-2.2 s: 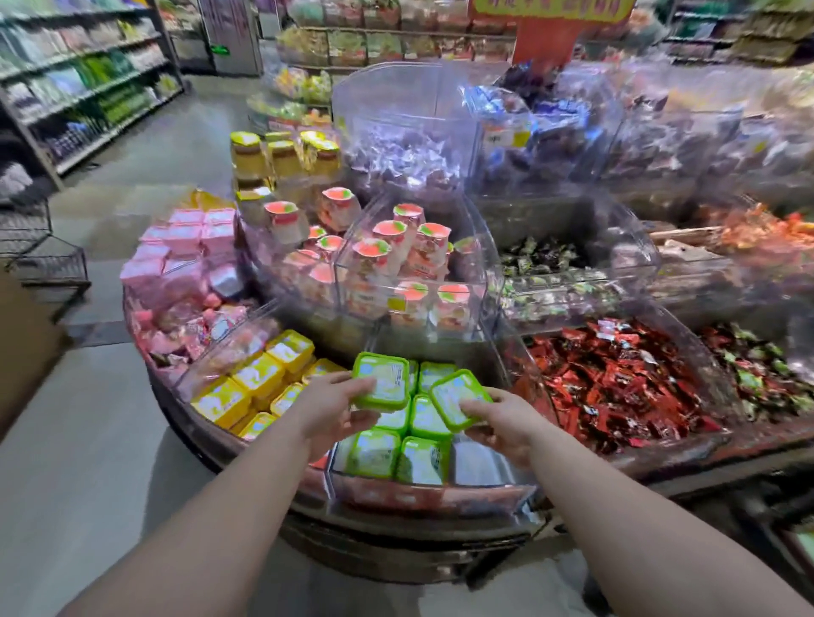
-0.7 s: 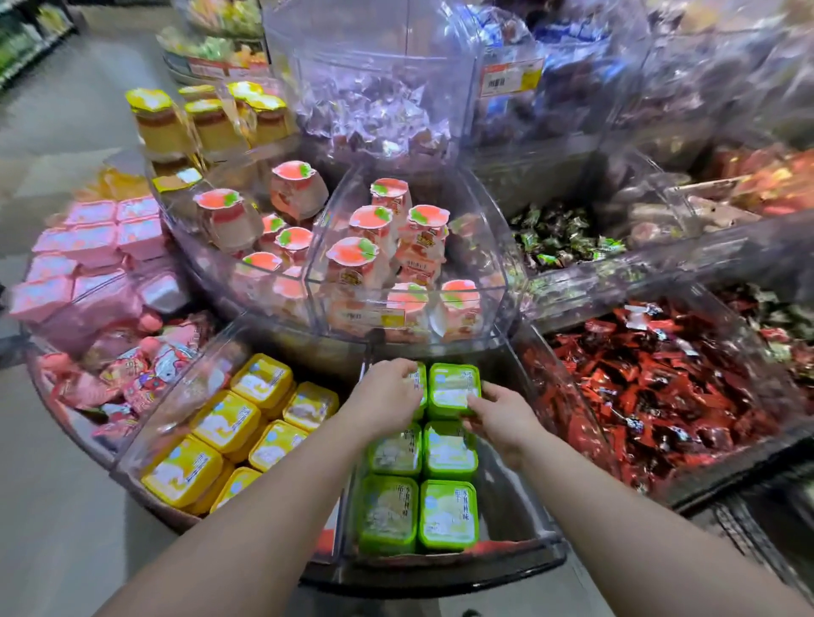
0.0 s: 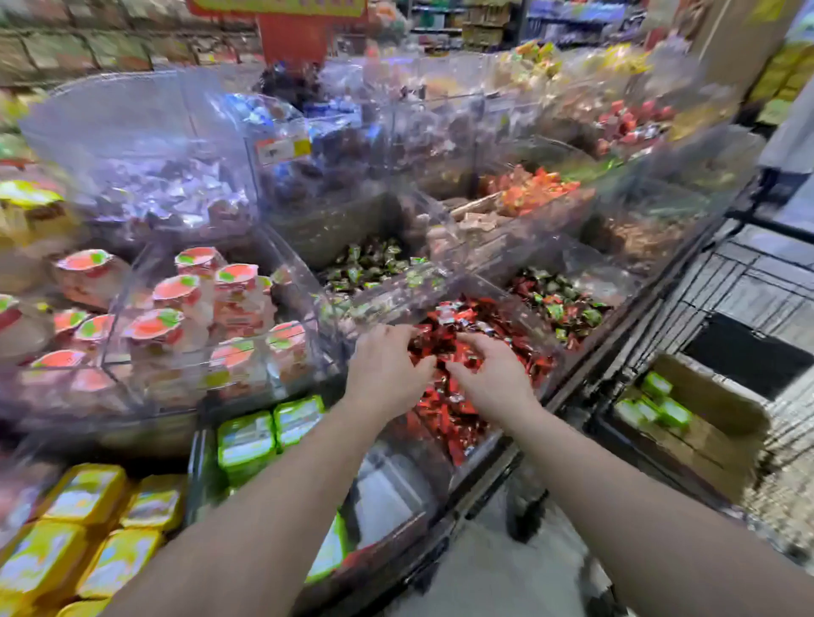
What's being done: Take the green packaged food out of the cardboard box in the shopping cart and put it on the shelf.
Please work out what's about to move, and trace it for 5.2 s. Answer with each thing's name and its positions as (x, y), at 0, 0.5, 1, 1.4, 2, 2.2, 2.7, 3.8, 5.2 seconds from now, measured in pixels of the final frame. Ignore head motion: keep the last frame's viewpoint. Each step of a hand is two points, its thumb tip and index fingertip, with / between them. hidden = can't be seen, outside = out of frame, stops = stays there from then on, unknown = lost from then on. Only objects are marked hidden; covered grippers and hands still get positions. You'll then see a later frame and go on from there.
green lidded food tub: hidden hidden (702, 489) (702, 489) (702, 489) (702, 489) (691, 444) (700, 372) (198, 562)
green lidded food tub: (674, 412) (674, 412) (674, 412) (674, 412) (674, 412) (674, 412) (674, 412) (723, 398) (322, 494)
left hand: (433, 354)/(414, 334) (769, 394)/(726, 359) (801, 371)/(773, 340) (731, 370)/(712, 350) (698, 429)/(672, 410) (691, 441)/(667, 421) (700, 443)/(661, 424) (718, 374)/(677, 381) (205, 527)/(192, 522)
right hand: (447, 364)/(454, 340) (776, 399)/(786, 372) outside (772, 410)/(773, 398) (718, 456)/(695, 445) (705, 479)/(689, 473) (692, 436)/(675, 431) (730, 417)/(716, 388) (325, 532)/(325, 445)

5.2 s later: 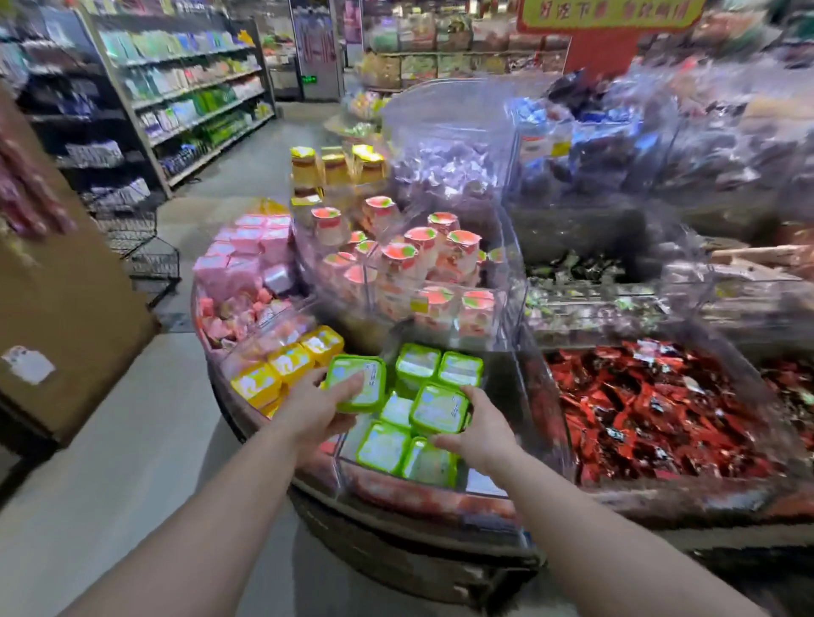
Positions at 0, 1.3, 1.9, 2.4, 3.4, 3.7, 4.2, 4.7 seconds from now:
green lidded food tub: (355, 382) (407, 389) (400, 390) stops
left hand: (365, 374)/(360, 369) (417, 409)/(419, 363) (793, 506)/(749, 441) outside outside outside outside outside
right hand: (428, 437)/(459, 384) (444, 430)/(452, 406) (796, 507)/outside outside outside outside outside outside

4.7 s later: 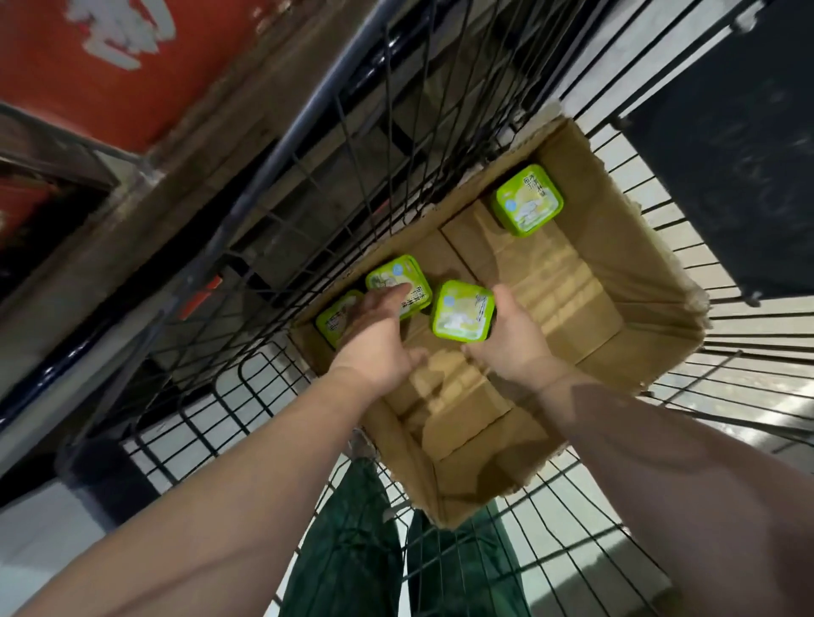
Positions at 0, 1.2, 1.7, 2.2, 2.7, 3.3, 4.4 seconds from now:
green lidded food tub: (463, 312) (422, 409) outside hidden outside outside outside
green lidded food tub: (399, 285) (301, 406) outside hidden outside outside outside
left hand: (428, 348)/(405, 278) (292, 501)/(264, 358) unknown
right hand: (462, 349)/(481, 293) (440, 438)/(452, 380) outside unknown

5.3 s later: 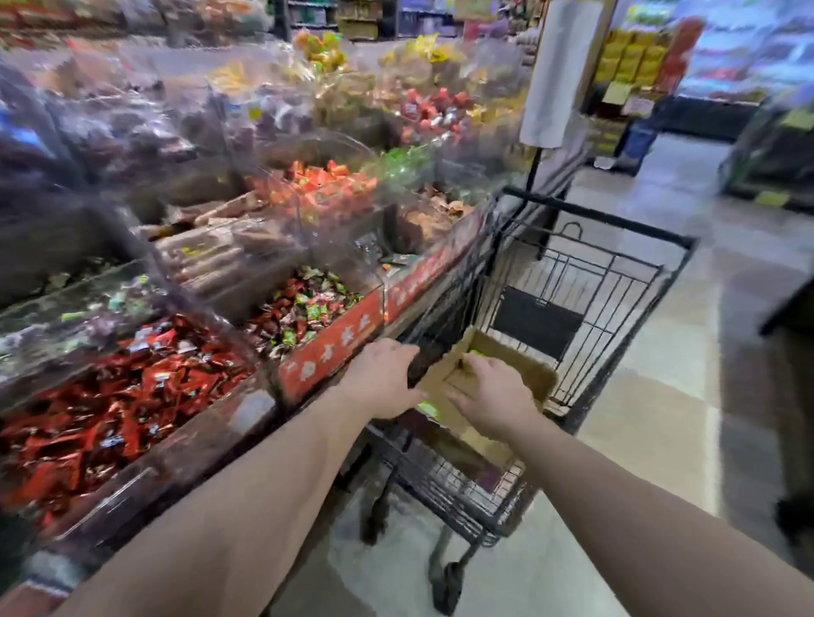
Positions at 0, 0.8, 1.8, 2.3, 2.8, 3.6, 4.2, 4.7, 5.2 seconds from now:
green lidded food tub: hidden (438, 374) (450, 385) (454, 384) (461, 389) (451, 364) (329, 428) outside outside
green lidded food tub: hidden (478, 356) (478, 356) (478, 355) (472, 374) (482, 364) (387, 412) outside outside
left hand: (430, 390)/(415, 341) (446, 384)/(435, 361) (457, 396)/(432, 371) (465, 391)/(445, 381) (472, 398)/(447, 383) (456, 383)/(445, 363) (331, 466)/(315, 403) outside outside
right hand: (446, 390)/(463, 351) (475, 377)/(477, 361) (456, 390)/(456, 385) (475, 365)/(490, 355) (473, 384)/(482, 372) (489, 388)/(484, 353) (402, 446)/(389, 383) outside outside

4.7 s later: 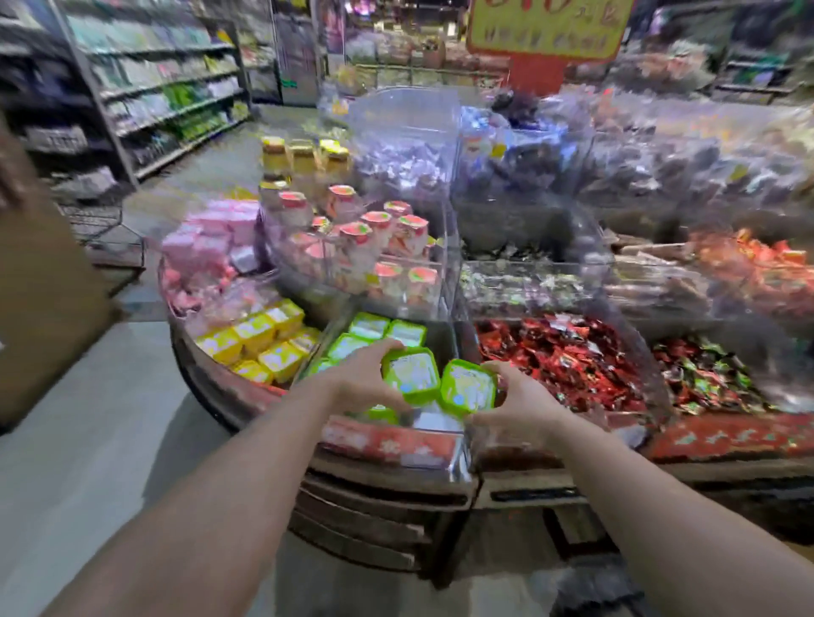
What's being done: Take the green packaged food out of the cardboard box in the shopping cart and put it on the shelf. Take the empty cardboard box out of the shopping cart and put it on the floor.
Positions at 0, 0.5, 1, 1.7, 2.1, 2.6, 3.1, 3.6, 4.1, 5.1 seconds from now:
green lidded food tub: (411, 374) (334, 319) (339, 315) (362, 312) (397, 314) (394, 312) (391, 313) (391, 313) (391, 313) hidden
green lidded food tub: (468, 388) (390, 322) (381, 315) (357, 285) (364, 306) (363, 307) (361, 305) (353, 304) (353, 304) hidden
left hand: (405, 405)/(405, 346) (325, 339)/(336, 302) (329, 333)/(344, 298) (351, 328)/(375, 289) (360, 339)/(375, 298) (363, 330)/(365, 290) (358, 321)/(358, 290) (378, 322)/(369, 292) (729, 585)/(692, 486) outside
right hand: (466, 420)/(479, 369) (374, 338)/(407, 318) (397, 321)/(399, 326) (369, 305)/(370, 309) (410, 323)/(407, 326) (402, 319)/(399, 332) (410, 331)/(407, 352) (412, 367)/(414, 368) outside outside

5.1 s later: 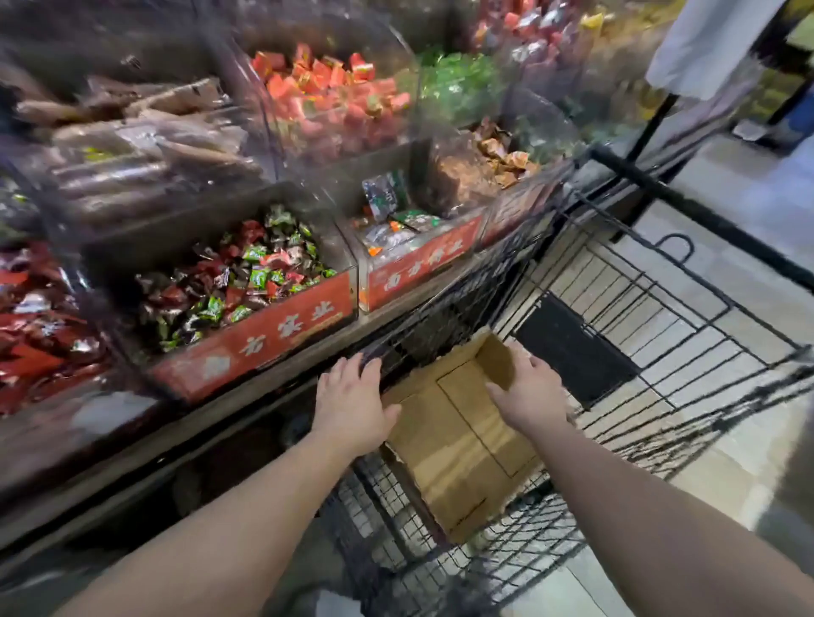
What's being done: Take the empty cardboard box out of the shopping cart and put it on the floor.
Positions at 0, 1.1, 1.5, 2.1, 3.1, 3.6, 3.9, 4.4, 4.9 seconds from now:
open cardboard box: (468, 433) (475, 427) (478, 404) hidden hidden hidden hidden outside outside
left hand: (401, 397)/(376, 350) (458, 458)/(398, 473) (434, 467)/(340, 479) unknown
right hand: (488, 379)/(514, 340) (526, 390)/(533, 366) (556, 366)/(576, 339) outside unknown

